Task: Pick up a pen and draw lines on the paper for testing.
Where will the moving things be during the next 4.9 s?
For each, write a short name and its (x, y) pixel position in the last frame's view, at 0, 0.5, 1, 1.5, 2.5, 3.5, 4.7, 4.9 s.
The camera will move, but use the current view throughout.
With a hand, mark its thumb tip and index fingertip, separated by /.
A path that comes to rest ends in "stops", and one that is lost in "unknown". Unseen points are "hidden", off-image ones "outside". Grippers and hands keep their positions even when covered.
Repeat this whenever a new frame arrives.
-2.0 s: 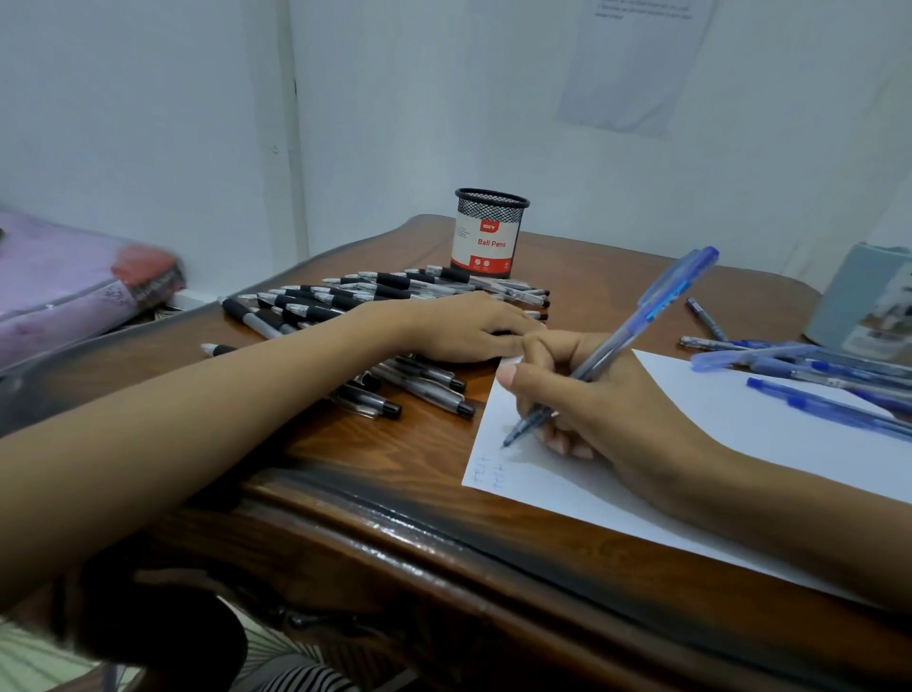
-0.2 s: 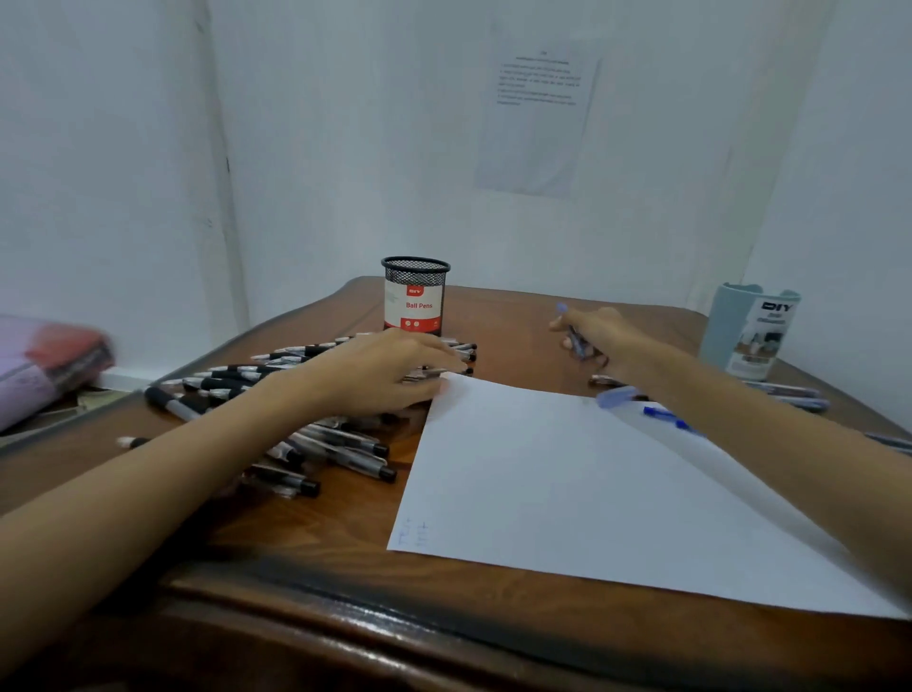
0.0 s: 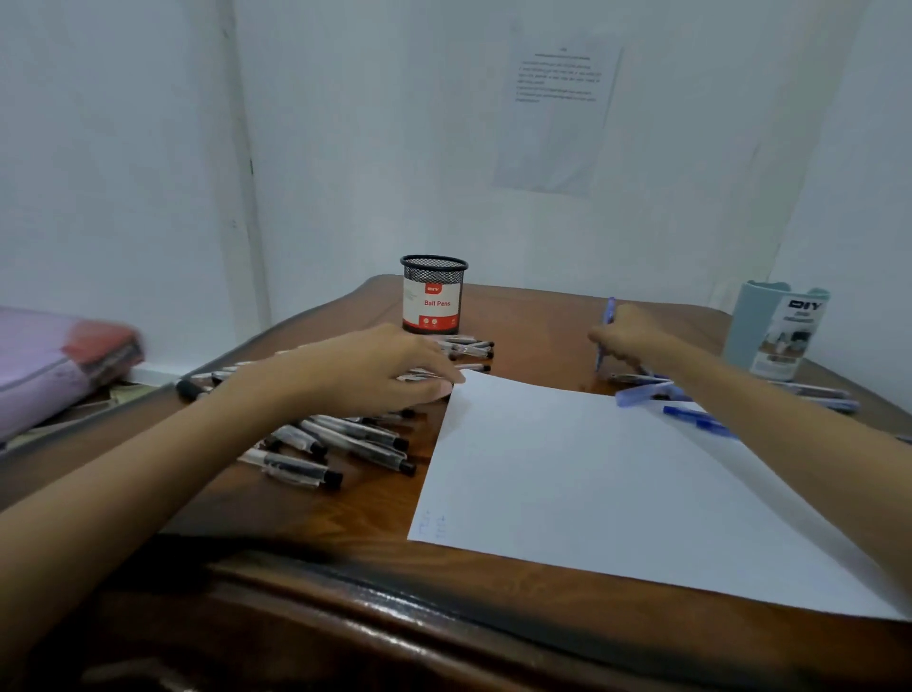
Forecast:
blue retractable pen: (604, 334) (589, 358) stops
blue retractable pen: outside outside outside outside (563, 378) (521, 420) (524, 415) (526, 413)
left hand: (457, 382)/(477, 376) (438, 459)/(480, 438) (414, 442)/(437, 410) (413, 381)/(423, 359) (423, 382)/(437, 361) stops
right hand: (601, 336)/(610, 345) (652, 323)/(646, 327) outside outside (502, 351)/(531, 361) (408, 454)/(476, 491) (422, 445)/(475, 487) (433, 448)/(476, 486)

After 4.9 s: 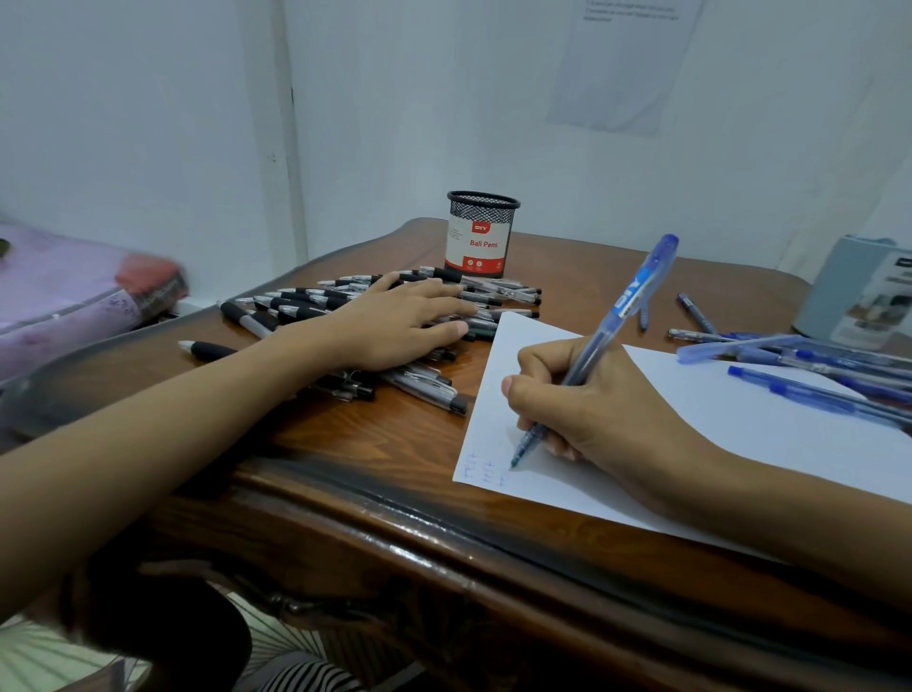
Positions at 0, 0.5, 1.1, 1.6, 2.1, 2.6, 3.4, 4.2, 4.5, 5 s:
blue retractable pen: (594, 352) (602, 343) (603, 329) (670, 289) (675, 314) (671, 302) stops
clear gel pen: (715, 337) (715, 337) (715, 337) (715, 337) (715, 337) (715, 337) (665, 314) (707, 190) (570, 341) (611, 362)
clear pen cap: (681, 335) (681, 335) (681, 335) (681, 335) (681, 335) (681, 335) (598, 305) (648, 357) stops
left hand: (467, 320)/(484, 301) (474, 325)/(485, 308) (485, 317)/(489, 304) (474, 315)/(499, 298) (474, 316)/(500, 301) (473, 316)/(495, 299) (484, 322)/(492, 303) (469, 321)/(484, 302) stops
right hand: (487, 382)/(536, 423) (542, 281)/(538, 352) (577, 272)/(534, 306) (663, 288)/(674, 303) (658, 297)/(685, 306) (649, 278)/(675, 285) (607, 311)/(593, 298) (639, 263)/(609, 245) (537, 344)/(535, 411) (502, 427)/(551, 465)

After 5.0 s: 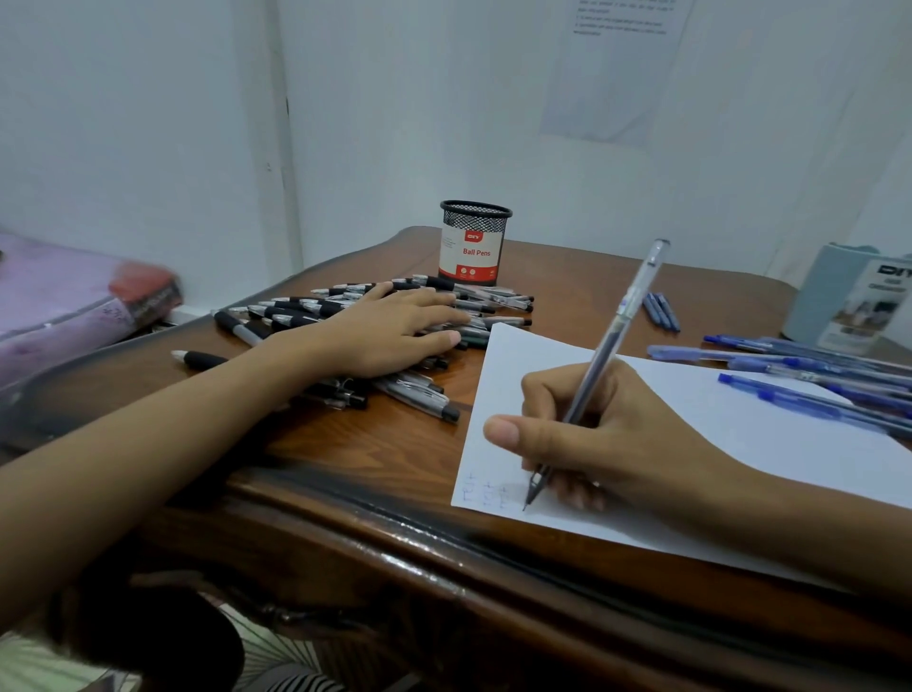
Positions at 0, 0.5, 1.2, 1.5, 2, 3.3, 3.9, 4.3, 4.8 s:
clear gel pen: (598, 371) (595, 374) (599, 365) (602, 360) (706, 284) (797, 293) (786, 264) (711, 287) (685, 309)
clear pen cap: (634, 366) (634, 366) (634, 366) (634, 366) (634, 366) (658, 330) (658, 288) (662, 291) (666, 294)
left hand: (461, 330)/(478, 310) (460, 330)/(478, 311) (459, 330)/(476, 311) (460, 331)/(478, 310) (471, 328)/(487, 292) (632, 338)/(637, 337) (591, 331)/(600, 297) (547, 363)/(561, 337) (530, 355)/(543, 334)
right hand: (490, 436)/(540, 474) (491, 432)/(538, 468) (491, 418)/(539, 458) (494, 409)/(540, 454) (595, 279)/(596, 344) (694, 313)/(696, 312) (683, 289)/(697, 286) (708, 290)/(686, 280) (727, 345)/(729, 342)

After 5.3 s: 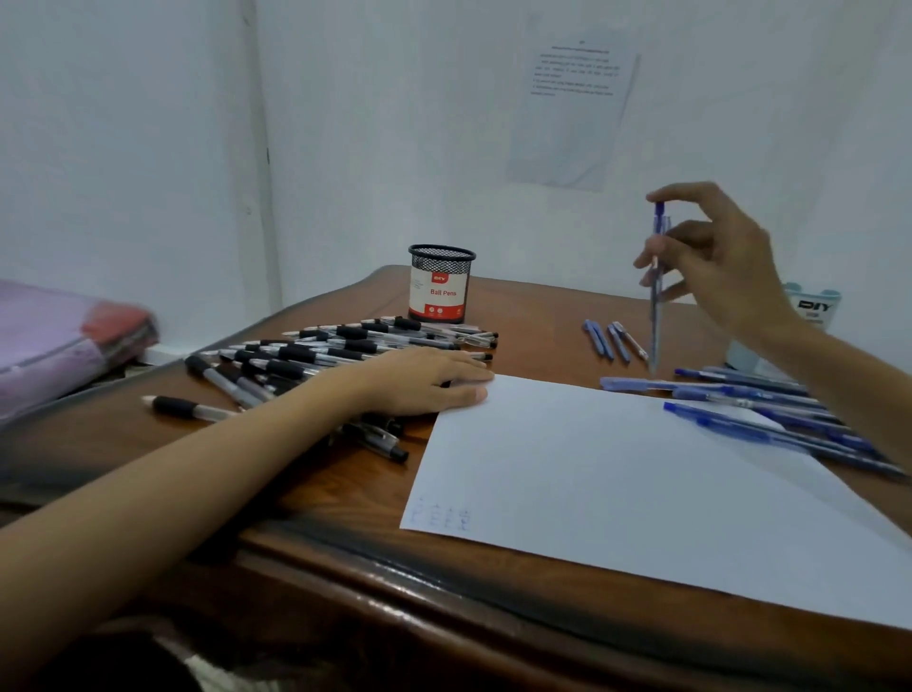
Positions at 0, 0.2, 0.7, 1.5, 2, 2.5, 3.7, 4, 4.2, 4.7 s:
blue retractable pen: (657, 285) (594, 345) (585, 431) (529, 419) (534, 414) (532, 416) (587, 383) (592, 394) (600, 378) (649, 293)
right hand: (648, 238)/(647, 201) (576, 263)/(565, 250) (567, 454)/(549, 419) (448, 438)/(498, 474) (469, 440)/(511, 464) (463, 435)/(506, 465) (543, 310)/(531, 341) (537, 338)/(523, 345) (562, 317)/(535, 360) (621, 265)/(612, 289)

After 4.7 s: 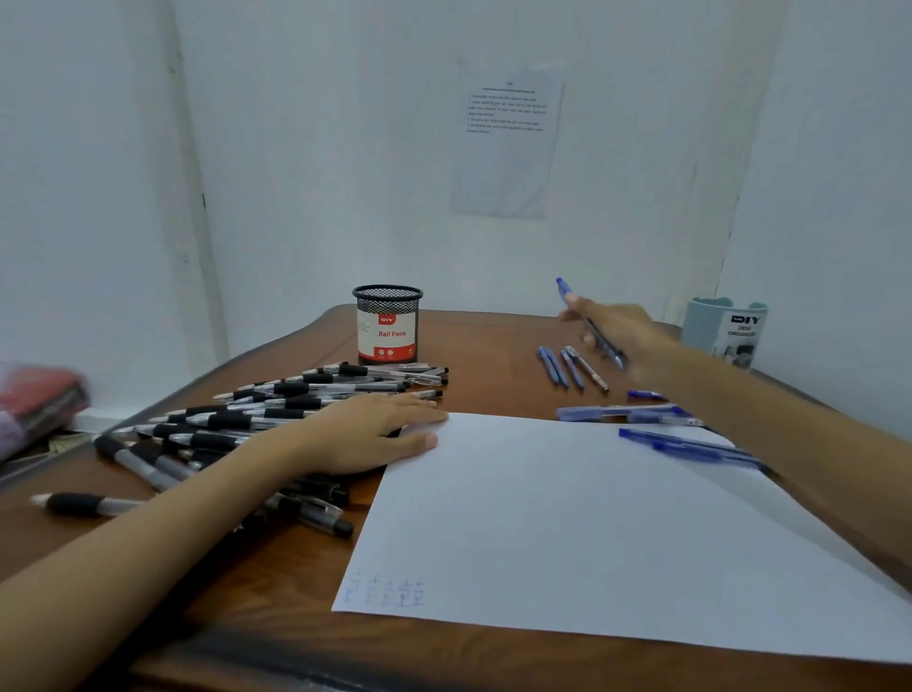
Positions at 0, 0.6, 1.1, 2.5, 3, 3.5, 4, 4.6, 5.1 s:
blue retractable pen: (591, 324) (594, 368) stops
blue retractable pen: (663, 397) (663, 397) (682, 373) (448, 500) (482, 513) (493, 510) (497, 504) (506, 499) (517, 500)
right hand: (563, 295)/(558, 319) (591, 362)/(602, 371) (621, 353)/(622, 359) (446, 451)/(404, 486) (410, 521)/(469, 568) (411, 528)/(464, 572) (416, 517)/(468, 563) (415, 514)/(468, 552) (479, 400)/(445, 437)

